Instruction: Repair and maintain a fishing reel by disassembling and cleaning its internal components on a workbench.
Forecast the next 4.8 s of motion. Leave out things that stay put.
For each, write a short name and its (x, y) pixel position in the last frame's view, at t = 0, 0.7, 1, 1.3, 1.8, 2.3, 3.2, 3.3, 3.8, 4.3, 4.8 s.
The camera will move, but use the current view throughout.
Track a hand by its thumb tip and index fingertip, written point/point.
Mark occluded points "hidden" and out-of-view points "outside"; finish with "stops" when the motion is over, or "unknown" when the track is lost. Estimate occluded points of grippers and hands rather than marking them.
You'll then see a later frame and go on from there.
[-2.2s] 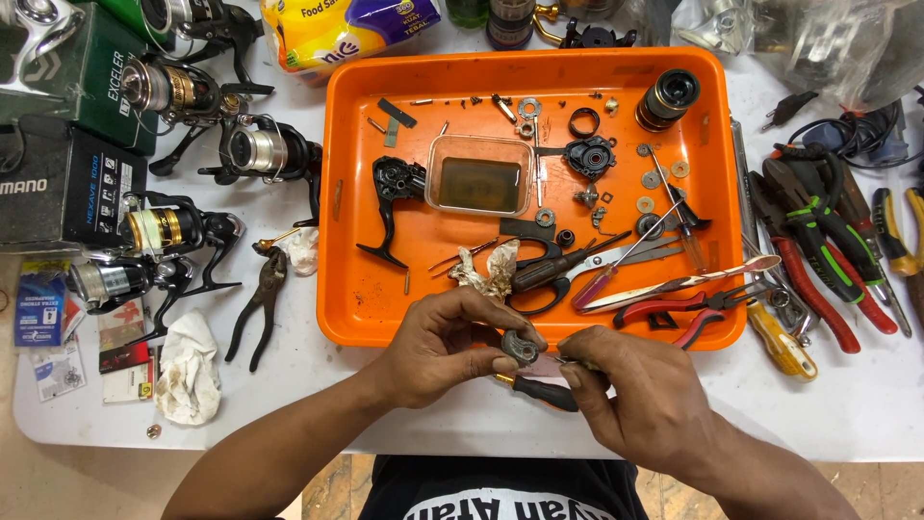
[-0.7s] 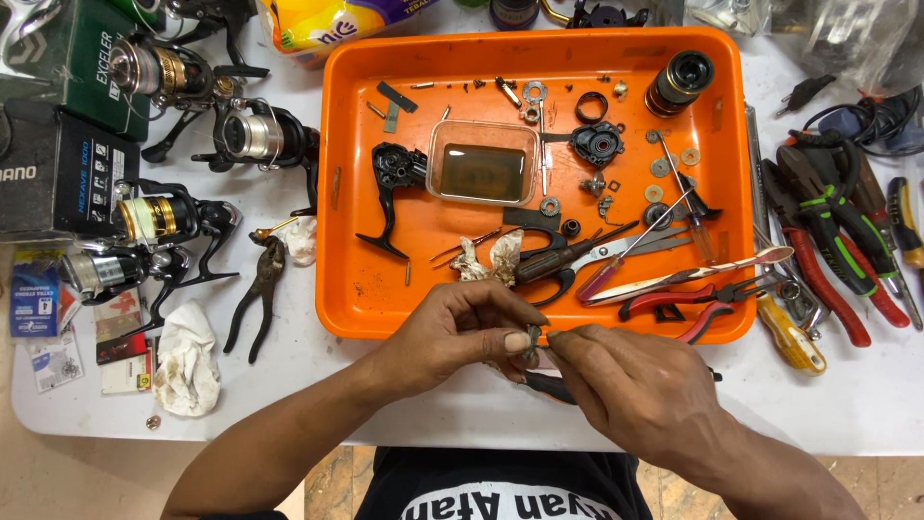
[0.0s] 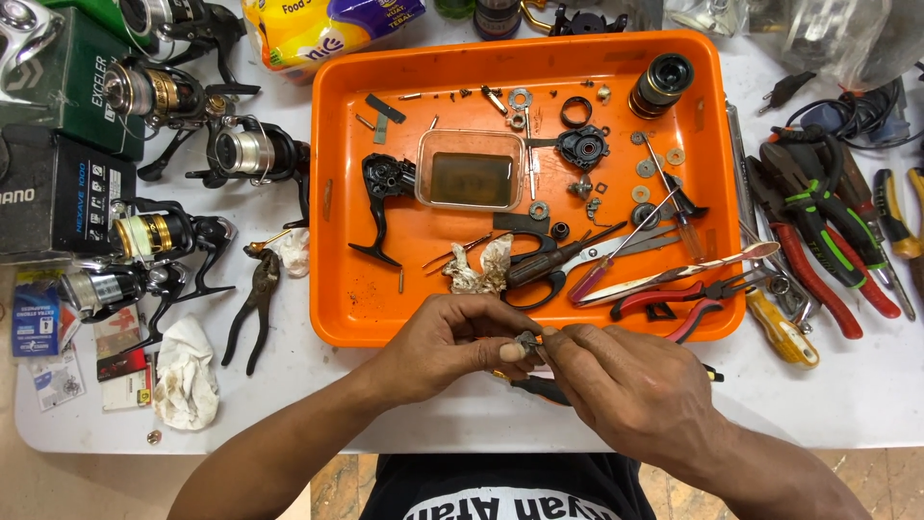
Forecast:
yellow and black utility knife: (712, 374) (714, 383) (717, 383) (720, 380) (719, 391) (717, 379) (714, 390) (715, 385) (715, 388) (715, 387) (712, 377)
right hand: (550, 348)/(553, 344) (563, 349)/(549, 328) (552, 349)/(557, 340) (557, 345)/(554, 330) (564, 352)/(554, 335) (547, 347)/(564, 351) (549, 360)/(561, 356) (548, 357)/(559, 350) (548, 357)/(569, 361) (550, 359)/(558, 352) (551, 355)/(557, 345)

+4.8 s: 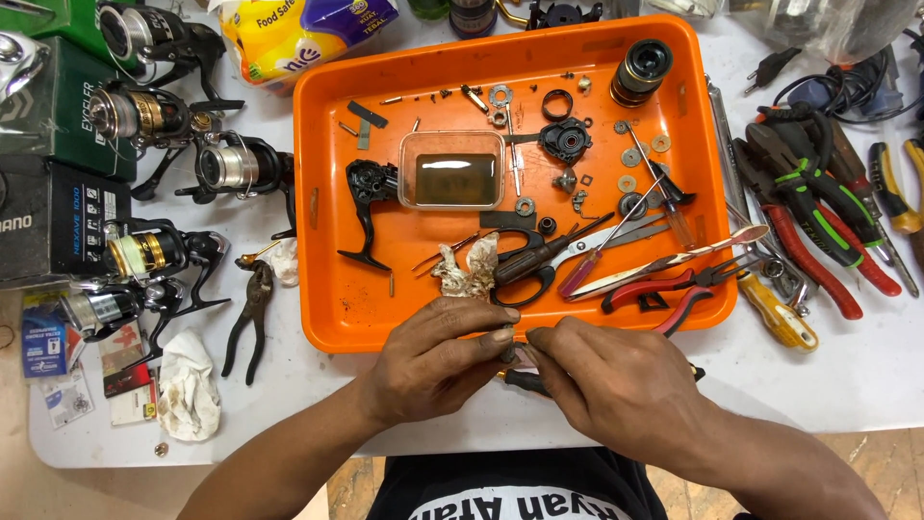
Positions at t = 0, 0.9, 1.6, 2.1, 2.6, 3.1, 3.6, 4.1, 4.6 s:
small grey metal reel gear: (510, 354) (508, 351) (510, 348) (512, 337) (514, 343) (515, 334) (503, 343) hidden hidden
yellow and black utility knife: (697, 371) (697, 384) (693, 371) (699, 382) (700, 378) (697, 375) (670, 330) (677, 334) (687, 339)
right hand: (535, 355)/(541, 345) (540, 344)/(535, 331) (528, 350)/(546, 348) (535, 358)/(549, 353) (547, 336)/(537, 326) (538, 354)/(547, 349) (524, 366)/(527, 349) (523, 363)/(524, 337) (529, 364)/(529, 347)

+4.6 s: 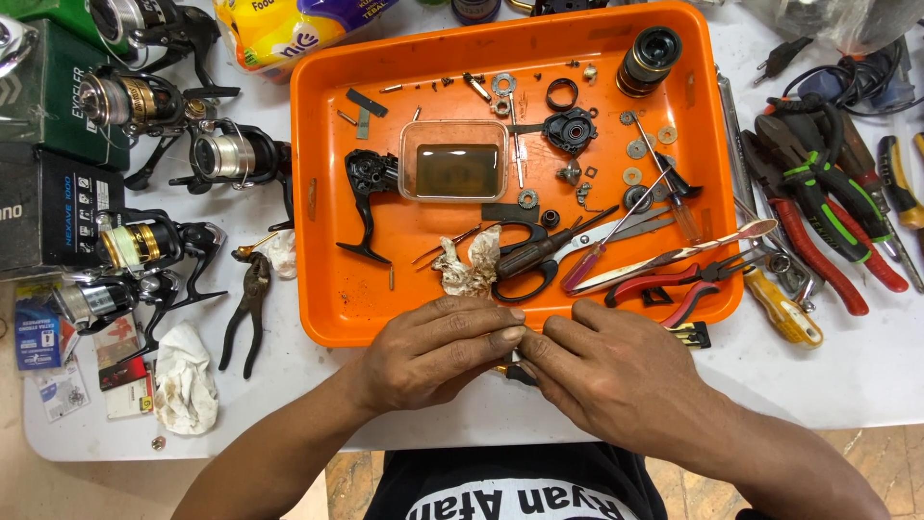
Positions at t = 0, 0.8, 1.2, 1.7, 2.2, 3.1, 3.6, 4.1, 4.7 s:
small grey metal reel gear: hidden hidden hidden hidden (502, 345) (511, 342) (509, 338) (507, 341) (521, 348)
yellow and black utility knife: (690, 335) (693, 339) (691, 339) (695, 348) (526, 350) (699, 380) (696, 368) (535, 333) (563, 354)
left hand: (503, 356)/(518, 332) (502, 359)/(520, 338) (504, 365)/(526, 345) (509, 363)/(524, 339) (502, 366)/(507, 323) (518, 360)/(513, 323) (518, 356)/(511, 313) (513, 351)/(509, 325) (521, 372)/(512, 352)
right hand: (529, 359)/(528, 342) (528, 362)/(534, 350) (526, 379)/(534, 363) (527, 370)/(538, 359) (533, 363)/(546, 349) (553, 343)/(562, 360) (547, 332)/(549, 345) (548, 339)/(553, 337) (520, 368)/(526, 356)

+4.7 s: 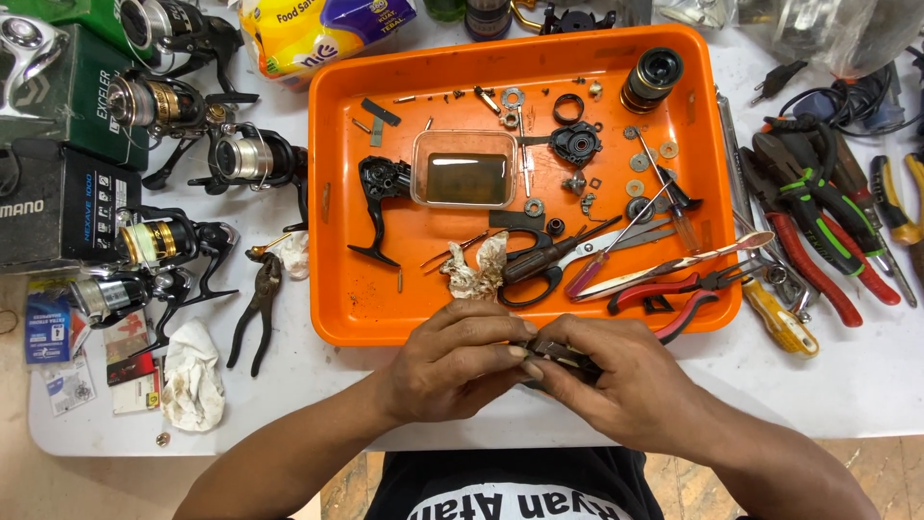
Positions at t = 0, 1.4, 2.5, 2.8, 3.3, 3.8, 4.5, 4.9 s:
small grey metal reel gear: (528, 351) (516, 372) (521, 358) (526, 362) (505, 344) (510, 343) (511, 343) (520, 346)
yellow and black utility knife: (569, 358) (573, 365) (579, 353) (574, 358) (560, 342) (545, 341) (531, 338) (561, 359)
left hand: (528, 375)/(520, 354) (521, 392)/(515, 376) (526, 383)/(520, 369) (515, 367)/(533, 357) (502, 333)/(512, 334) (507, 333)/(512, 334) (509, 340)/(516, 336) (515, 353)/(517, 337)
right hand: (527, 371)/(532, 360) (535, 380)/(531, 362) (545, 361)/(544, 350) (541, 366)/(531, 343) (551, 355)/(560, 336) (539, 354)/(551, 340) (535, 356)/(563, 358) (532, 360)/(554, 359)

